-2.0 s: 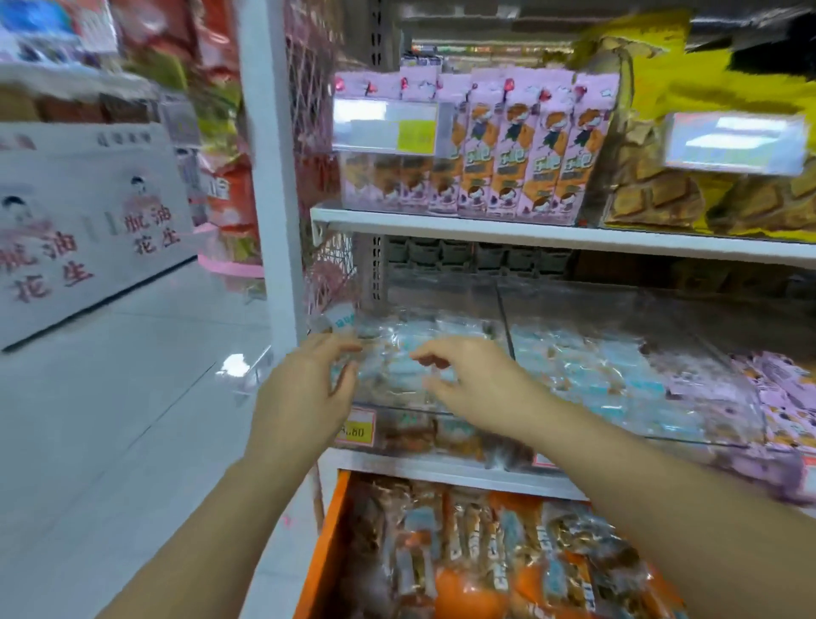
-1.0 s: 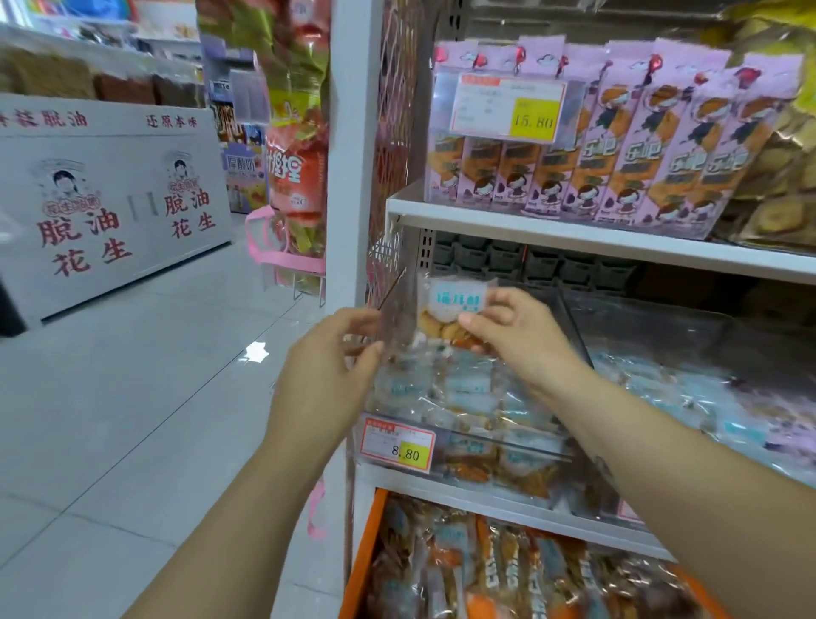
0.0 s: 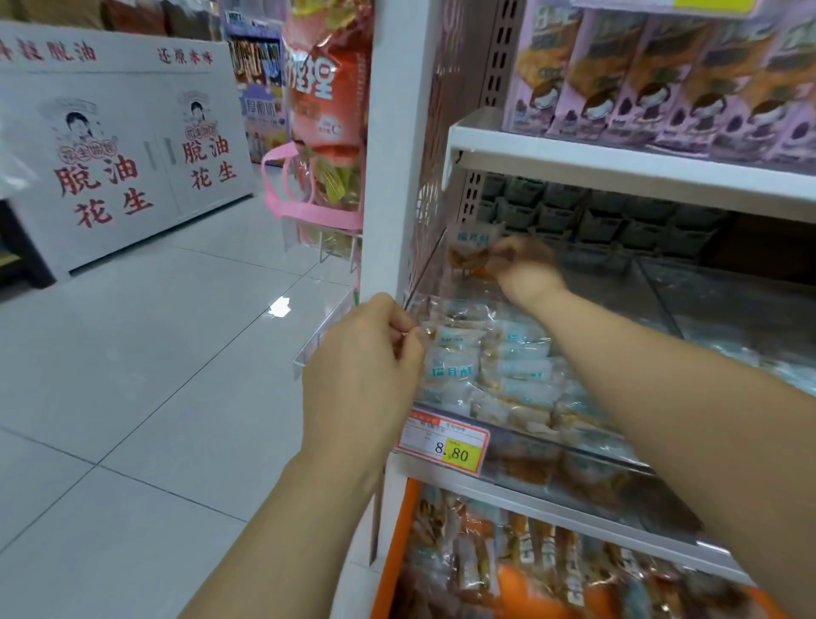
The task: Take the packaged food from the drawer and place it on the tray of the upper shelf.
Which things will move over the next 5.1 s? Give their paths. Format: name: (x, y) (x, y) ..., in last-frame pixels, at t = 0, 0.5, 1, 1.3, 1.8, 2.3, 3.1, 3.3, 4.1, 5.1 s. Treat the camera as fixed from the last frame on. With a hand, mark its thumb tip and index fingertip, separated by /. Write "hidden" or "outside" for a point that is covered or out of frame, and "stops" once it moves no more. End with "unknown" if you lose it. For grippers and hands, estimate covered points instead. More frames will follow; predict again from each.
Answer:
bunch of clear snack packets: (548, 555) (548, 555) (548, 555) (548, 555) (583, 586) outside outside outside (608, 608) (786, 356)
left hand: (412, 322)/(414, 330) (526, 535)/(529, 519) outside outside/(547, 605) outside/(565, 534) outside/(597, 614) outside outside/(581, 609) outside/(596, 579) (788, 405)/outside
right hand: (490, 259)/(486, 253) (625, 567)/(604, 557) outside outside outside/(628, 593) outside/(617, 587) outside/(613, 580) outside/(608, 581) outside outside

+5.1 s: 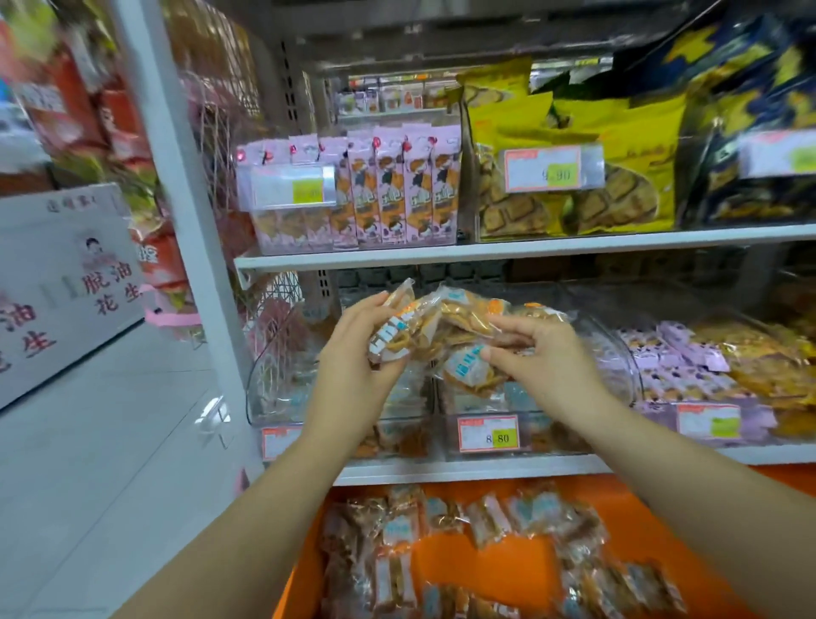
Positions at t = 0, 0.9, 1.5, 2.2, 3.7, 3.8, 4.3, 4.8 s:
bunch of clear snack packets: (444, 329) (397, 313) (329, 375) (265, 372) (268, 404) (265, 398) (246, 356) (277, 327)
left hand: (403, 352)/(405, 310) (402, 325)/(410, 310) (328, 366)/(360, 371) (292, 355)/(330, 332) (315, 368)/(306, 345) (310, 361)/(310, 343) (304, 373)/(283, 318) (246, 370)/(233, 344)
right hand: (480, 349)/(482, 309) (474, 354)/(471, 330) (380, 366)/(375, 359) (313, 392)/(336, 328) (322, 393)/(326, 378) (328, 389)/(334, 376) (311, 361)/(346, 288) (327, 332)/(342, 302)

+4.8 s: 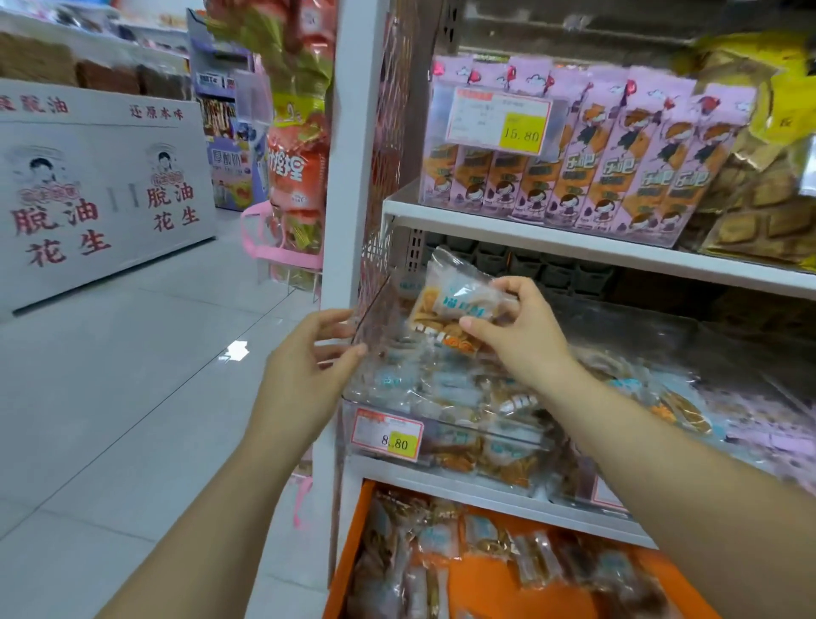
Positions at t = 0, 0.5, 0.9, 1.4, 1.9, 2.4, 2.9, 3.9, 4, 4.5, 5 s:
bunch of clear snack packets: (455, 304) (404, 292) (401, 298) (402, 300) (402, 300) (402, 300) (402, 300) hidden hidden hidden hidden
clear snack packet with teal lettering: hidden hidden hidden (503, 353) (437, 358) (416, 363) (417, 363) (425, 303) (406, 315) (414, 300) (413, 303)
clear snack packet with teal lettering: hidden hidden hidden (522, 406) (522, 406) (503, 367) (428, 353) (429, 300) (408, 312) (415, 297) (414, 300)
left hand: (365, 341)/(357, 306) (359, 351)/(366, 331) (360, 352)/(368, 330) (371, 366)/(379, 345) (403, 347)/(403, 333) (390, 352)/(379, 350) (381, 325)/(412, 341) (358, 363)/(366, 343) (355, 363)/(367, 345) (354, 356)/(367, 343) (359, 360)/(367, 341)
right hand: (459, 319)/(485, 286) (419, 292)/(432, 280) (412, 299)/(429, 293) (489, 351)/(496, 312) (436, 342)/(428, 318) (526, 357)/(516, 354) (457, 391)/(439, 369) (423, 309)/(446, 283) (407, 323)/(420, 302) (401, 315)/(416, 302) (401, 312)/(450, 268)

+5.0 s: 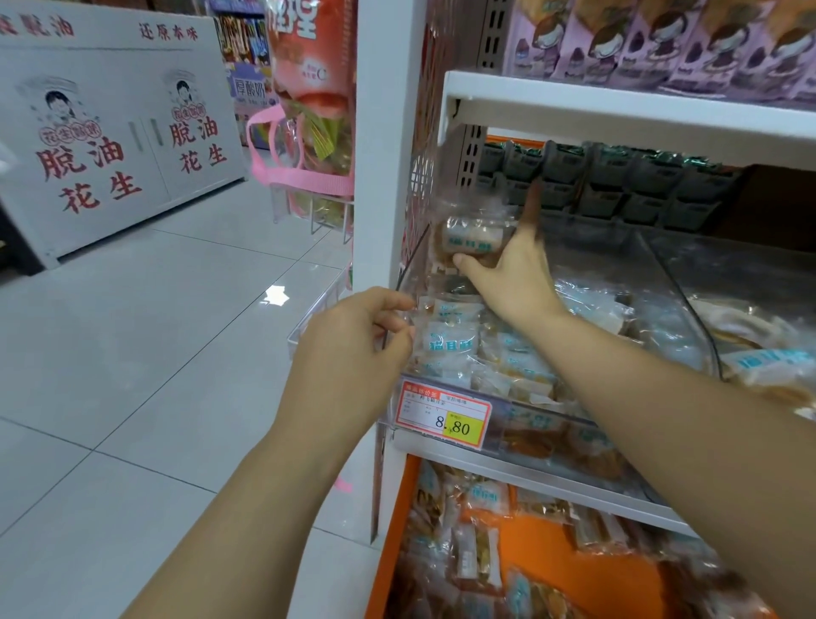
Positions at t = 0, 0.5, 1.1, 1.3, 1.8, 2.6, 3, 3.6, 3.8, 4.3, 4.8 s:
clear snack packet with teal lettering: (471, 243) (460, 249) (452, 256) (449, 248) (459, 252) stops
clear snack packet with teal lettering: (474, 239) (463, 245) (454, 253) (451, 246) (462, 253) hidden hidden hidden hidden hidden hidden
clear snack packet with teal lettering: (771, 370) (771, 370) (771, 370) (771, 370) (771, 370) (757, 388) outside outside outside outside outside
left hand: (407, 320)/(417, 294) (407, 318)/(417, 294) (406, 317)/(418, 293) (405, 315)/(417, 295) (405, 310)/(416, 282) (687, 369)/(708, 358) outside outside outside (802, 418)/(801, 406) outside
right hand: (456, 254)/(523, 194) (451, 246)/(468, 197) (459, 269)/(441, 229) (451, 270)/(441, 215) (450, 285)/(451, 215) (812, 425)/(777, 356) outside outside outside outside outside

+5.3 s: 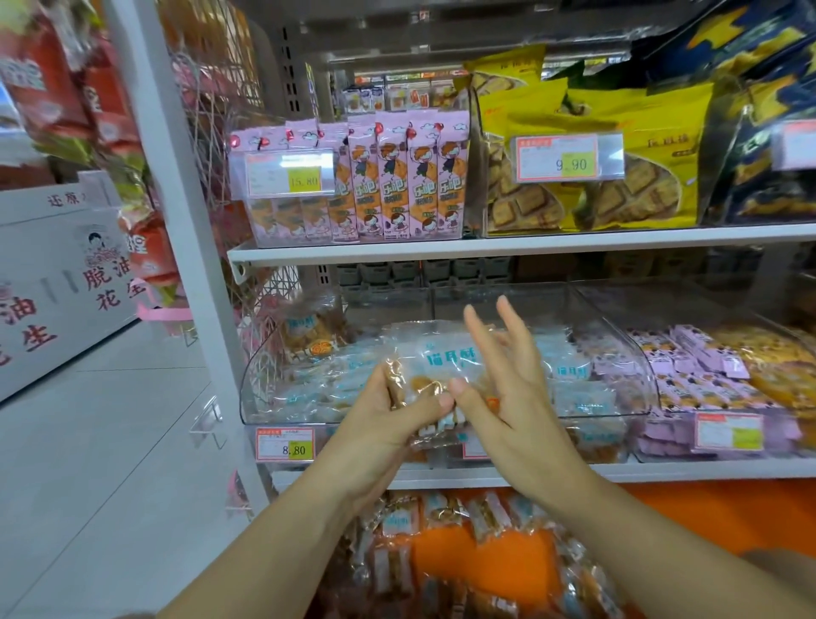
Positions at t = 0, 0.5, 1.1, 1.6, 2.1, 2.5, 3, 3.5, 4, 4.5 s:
clear snack packet with teal lettering: (436, 376) (415, 362) (363, 350) (382, 362) (405, 376) (389, 378) (342, 354) (364, 301) (365, 305) (357, 312)
clear snack packet with teal lettering: hidden hidden (478, 322) (423, 367) (414, 377) (397, 381) (350, 357) (367, 303) (367, 308) (358, 314)
left hand: (459, 399)/(439, 371) (417, 389)/(415, 361) (364, 362)/(355, 349) (403, 386)/(398, 369) (404, 382)/(410, 372) (386, 398)/(381, 355) (335, 361)/(325, 316) (282, 346)/(286, 326) stops
right hand: (444, 378)/(450, 313) (430, 393)/(430, 325) (483, 326)/(487, 299) (446, 390)/(409, 381) (414, 400)/(397, 350) (400, 373)/(415, 296) (338, 371)/(334, 340) (350, 315)/(368, 288) (369, 310)/(391, 269) (364, 317)/(361, 279)

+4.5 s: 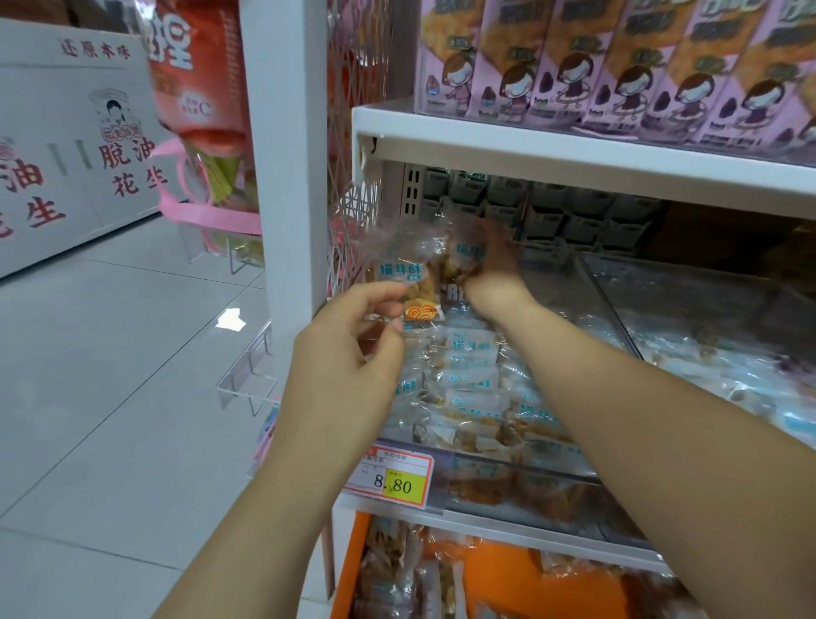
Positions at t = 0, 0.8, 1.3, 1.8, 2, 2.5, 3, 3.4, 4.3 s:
left hand: (399, 319)/(415, 287) (529, 477)/(561, 466) outside/(552, 606) outside/(524, 593) outside/(514, 594) outside outside outside outside
right hand: (473, 274)/(478, 219) (607, 531)/(584, 514) outside outside outside outside outside outside outside

